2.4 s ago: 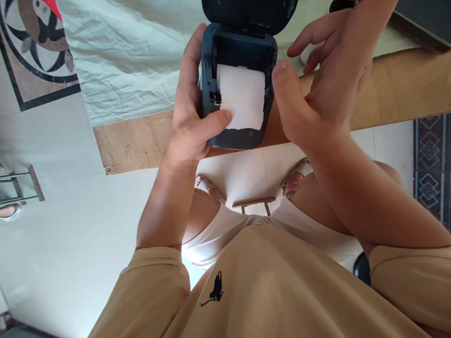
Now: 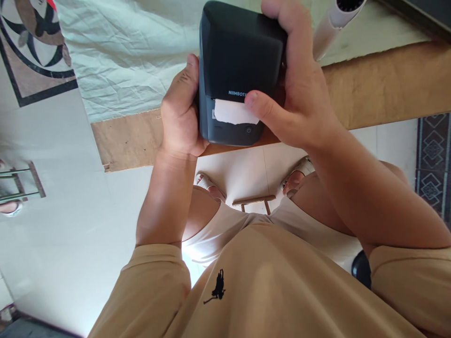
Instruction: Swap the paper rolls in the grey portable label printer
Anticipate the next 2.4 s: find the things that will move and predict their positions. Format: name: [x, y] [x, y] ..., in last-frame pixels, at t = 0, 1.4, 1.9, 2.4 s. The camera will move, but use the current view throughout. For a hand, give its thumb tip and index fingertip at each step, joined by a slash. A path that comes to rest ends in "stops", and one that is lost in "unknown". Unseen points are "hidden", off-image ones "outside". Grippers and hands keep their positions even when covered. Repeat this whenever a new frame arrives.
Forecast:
white paper roll: [237, 105] [242, 77] [329, 47] [326, 71]
right hand: [251, 102]/[252, 17] [257, 68]/[247, 45] [320, 18]/outside [300, 92]/[314, 57]

